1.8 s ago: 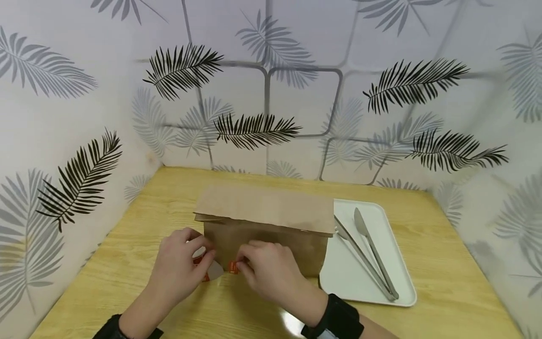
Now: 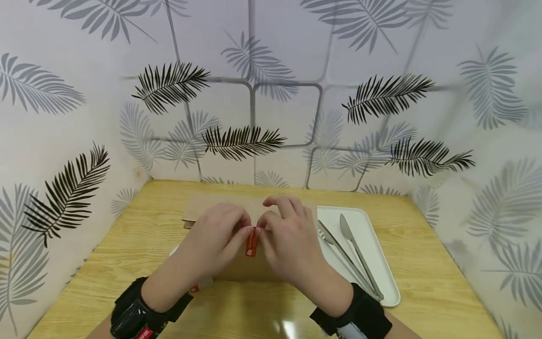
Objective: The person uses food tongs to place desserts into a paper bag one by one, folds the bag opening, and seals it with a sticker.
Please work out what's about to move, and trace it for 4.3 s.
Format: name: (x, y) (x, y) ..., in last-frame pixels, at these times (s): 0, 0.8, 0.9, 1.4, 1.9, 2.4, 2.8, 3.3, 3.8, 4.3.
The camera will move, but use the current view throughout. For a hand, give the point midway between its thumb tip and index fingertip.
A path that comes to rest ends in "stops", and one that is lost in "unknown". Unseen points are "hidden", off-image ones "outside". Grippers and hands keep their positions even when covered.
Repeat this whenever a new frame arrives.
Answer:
left hand: (254, 224) (249, 218) (250, 215) (252, 206) (252, 207) (252, 207) (251, 207) (251, 208) (251, 208) (251, 216)
right hand: (261, 224) (260, 216) (260, 216) (262, 215) (261, 205) (262, 208) (260, 210) (258, 214) (257, 220) (257, 225)

